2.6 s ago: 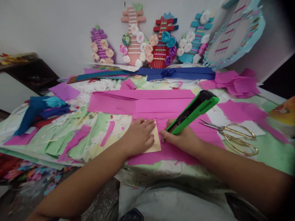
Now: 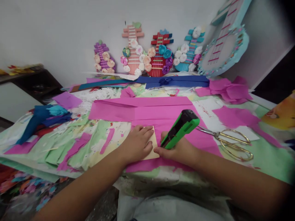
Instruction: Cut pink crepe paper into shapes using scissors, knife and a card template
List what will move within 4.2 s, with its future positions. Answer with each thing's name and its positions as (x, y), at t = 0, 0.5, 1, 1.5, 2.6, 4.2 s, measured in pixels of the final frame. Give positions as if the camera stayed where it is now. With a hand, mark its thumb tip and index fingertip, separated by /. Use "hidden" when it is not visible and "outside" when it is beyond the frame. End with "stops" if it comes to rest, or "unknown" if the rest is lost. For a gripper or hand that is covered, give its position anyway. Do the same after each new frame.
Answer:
green utility knife: (179, 130) (176, 127) (179, 123) (180, 123) (165, 131) (150, 107)
cream card template: (153, 147) (152, 146) (152, 146) (148, 144) hidden (131, 143)
gold-handled scissors: (224, 139) (224, 139) (224, 139) (224, 139) hidden (193, 146)
left hand: (151, 141)/(155, 132) (151, 141)/(155, 132) (150, 142)/(155, 133) (146, 139)/(153, 134) (154, 135)/(154, 126) (150, 110)/(147, 113)
right hand: (156, 149)/(166, 149) (156, 149)/(163, 148) (158, 146)/(164, 144) (158, 144)/(165, 144) (192, 131)/(197, 128) (199, 149)/(200, 145)

